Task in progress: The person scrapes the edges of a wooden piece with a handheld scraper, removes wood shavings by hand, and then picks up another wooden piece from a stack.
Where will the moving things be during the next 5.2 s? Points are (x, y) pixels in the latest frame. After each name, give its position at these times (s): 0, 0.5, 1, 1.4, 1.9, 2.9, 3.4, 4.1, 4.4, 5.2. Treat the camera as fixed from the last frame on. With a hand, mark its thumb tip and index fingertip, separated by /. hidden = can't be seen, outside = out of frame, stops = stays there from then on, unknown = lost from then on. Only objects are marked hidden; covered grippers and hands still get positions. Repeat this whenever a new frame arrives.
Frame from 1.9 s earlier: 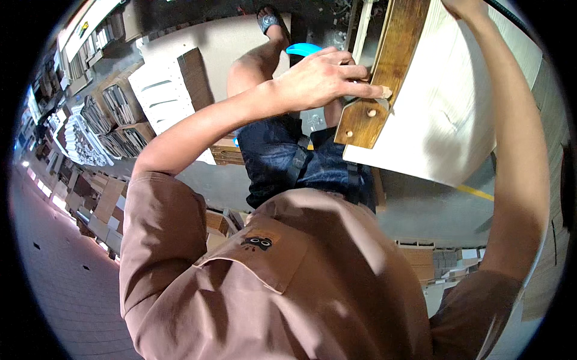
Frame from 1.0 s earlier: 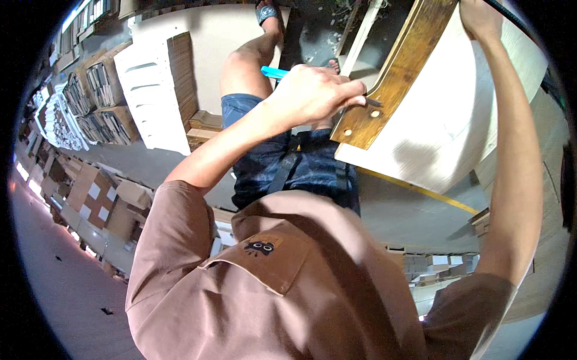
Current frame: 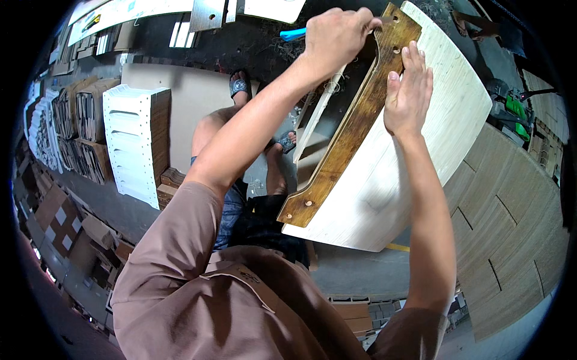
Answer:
long brown wooden piece with holes: (359, 121) (360, 119) (361, 116) (357, 121) (357, 121) (350, 127) (343, 132) (348, 127) (344, 152) (383, 169)
blue-handled scraper knife: (302, 34) (319, 7) (314, 25) (326, 2) (309, 61) (242, 198) (285, 182) (284, 167) (281, 196) (260, 198)
left hand: (381, 23)/(363, 24) (388, 3)/(374, 5) (378, 21)/(373, 22) outside (351, 64)/(385, 60) (260, 214)/(282, 214) (298, 184)/(299, 168) (297, 167)/(294, 162) (299, 201)/(304, 187) (277, 207)/(281, 187)
right hand: (392, 73)/(404, 47) (391, 75)/(402, 48) (390, 75)/(402, 48) (390, 74)/(403, 47) (392, 72)/(396, 44) (397, 68)/(408, 44) (335, 172)/(359, 155) (319, 201)/(337, 192) (330, 193)/(350, 185) (407, 179)/(395, 161)

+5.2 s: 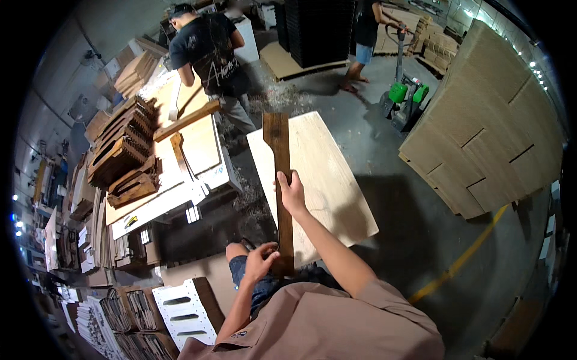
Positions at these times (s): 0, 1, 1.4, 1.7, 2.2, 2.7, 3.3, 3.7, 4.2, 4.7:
long brown wooden piece with holes: (283, 184) (274, 194) (274, 192) (273, 187) (276, 187) (278, 192) (279, 194) (279, 198) (273, 198) (277, 195)
blue-handled scraper knife: (264, 255) (273, 250) (273, 278) (275, 274) (281, 266) (287, 271) (282, 272) (276, 260) (271, 249) (271, 245)
left hand: (276, 254)/(271, 242) (284, 246)/(273, 237) (273, 263)/(277, 268) (284, 271)/(282, 273) (284, 271)/(275, 262) (293, 277)/(285, 262) (287, 275)/(285, 260) (281, 264)/(280, 250) (274, 254)/(276, 240) (276, 249)/(279, 234)
right hand: (278, 172)/(281, 177) (272, 204)/(275, 183) (272, 204)/(275, 183) (273, 205)/(275, 183) (275, 203)/(275, 182) (274, 201)/(275, 181) (274, 202)/(272, 184) (275, 203)/(271, 187) (292, 206)/(292, 191) (273, 203)/(270, 186)

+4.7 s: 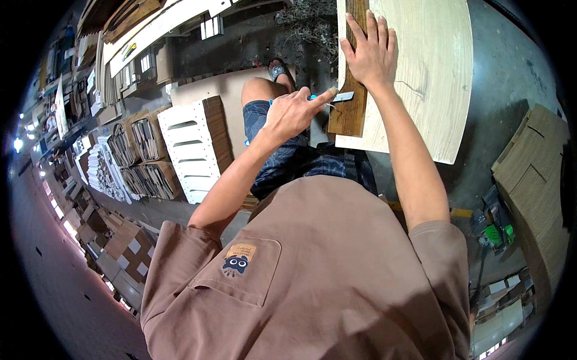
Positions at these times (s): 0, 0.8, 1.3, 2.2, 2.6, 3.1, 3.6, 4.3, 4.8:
long brown wooden piece with holes: (355, 31) (354, 35) (354, 29) (357, 16) (357, 18) (356, 25) (356, 25) (357, 24) (356, 35)
blue-handled scraper knife: (317, 98) (325, 92) (318, 96) (335, 40) (331, 35) outside outside (291, 1) (284, 24)
left hand: (322, 106)/(335, 88) (323, 101)/(334, 82) (322, 106)/(331, 85) (337, 48)/(337, 33) (340, 40)/(340, 26) outside outside outside/(296, 8) (285, 15)/(287, 10)
right hand: (343, 39)/(348, 15) (335, 118)/(369, 90) (328, 116)/(373, 88) (329, 87)/(374, 61) (340, 70)/(372, 46) (342, 70)/(373, 48) (340, 71)/(370, 48) (336, 68)/(368, 39) (338, 5)/outside

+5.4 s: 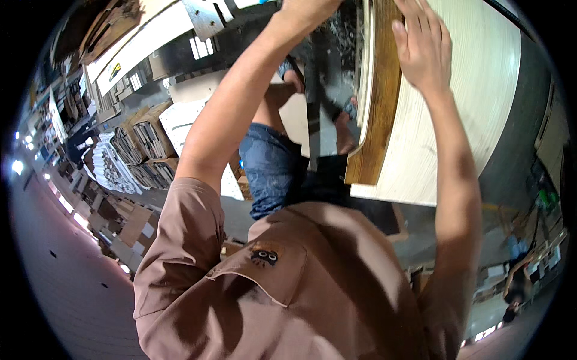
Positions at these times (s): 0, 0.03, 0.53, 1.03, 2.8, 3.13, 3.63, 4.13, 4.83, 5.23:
long brown wooden piece with holes: (386, 67) (386, 68) (386, 86) hidden hidden (389, 56) (386, 59) (387, 62) (387, 69) (387, 74)
blue-handled scraper knife: (265, 2) (268, 7) (307, 92) (294, 164) outside outside outside (294, 4) (301, 24) (309, 64)
left hand: outside outside (350, 108)/(379, 107) (325, 185)/(346, 184) outside outside outside outside (355, 2)/outside (354, 16)/outside

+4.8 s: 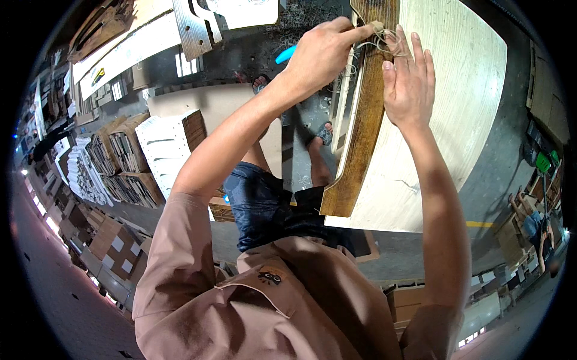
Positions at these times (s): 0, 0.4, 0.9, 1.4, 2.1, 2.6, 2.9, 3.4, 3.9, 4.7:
long brown wooden piece with holes: (370, 106) (369, 111) (369, 117) (367, 128) (367, 104) (359, 126) (372, 115) (410, 131) (450, 231) (440, 293)
blue-handled scraper knife: (290, 54) (293, 96) (295, 139) (283, 195) (279, 201) (265, 223) (245, 220) (272, 229) (263, 232) (264, 249)
left hand: (348, 35)/(376, 22) (343, 49)/(370, 33) (326, 169)/(356, 167) (305, 215)/(328, 219) (328, 198)/(318, 192) (313, 217)/(310, 209) (293, 203)/(283, 185) (332, 226)/(318, 198) (321, 229)/(309, 216) (327, 248)/(323, 228)
right hand: (387, 63)/(385, 33) (388, 61)/(388, 31) (389, 59)/(394, 31) (389, 56)/(393, 29) (361, 123)/(385, 99) (345, 149)/(350, 131) (353, 166)/(361, 140) (358, 203)/(362, 173) (447, 304)/(478, 264) outside/(468, 348)

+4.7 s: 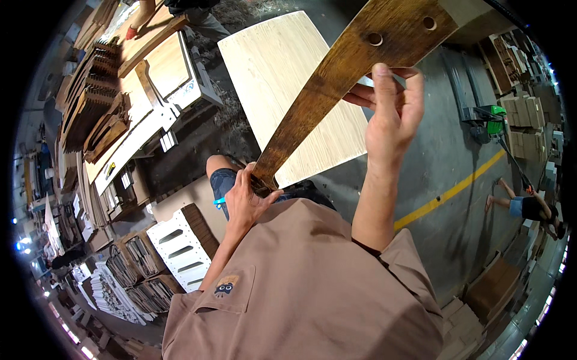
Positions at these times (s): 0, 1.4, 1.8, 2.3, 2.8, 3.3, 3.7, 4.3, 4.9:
long brown wooden piece with holes: (316, 97) (328, 110) (337, 112) (339, 119) (329, 120) (291, 112) (210, 98) (173, 84) (172, 83)
blue-handled scraper knife: (223, 201) (227, 192) (226, 189) (227, 187) (223, 191) (228, 199) (223, 203) hidden hidden
left hand: (280, 193)/(253, 163) (277, 214)/(264, 173) (281, 209)/(265, 168) (282, 205)/(266, 167) (280, 204)/(261, 168) (281, 204)/(261, 173) (252, 171)/(230, 161) (204, 101)/(193, 116) (198, 112)/(189, 118)
right hand: (386, 66)/(381, 63) (429, 90)/(382, 28) (438, 101)/(378, 39) (444, 114)/(388, 50) (431, 108)/(366, 43) (316, 71)/(293, 39) (274, 139)/(273, 120) (283, 174)/(279, 162) (290, 303)/(294, 298)

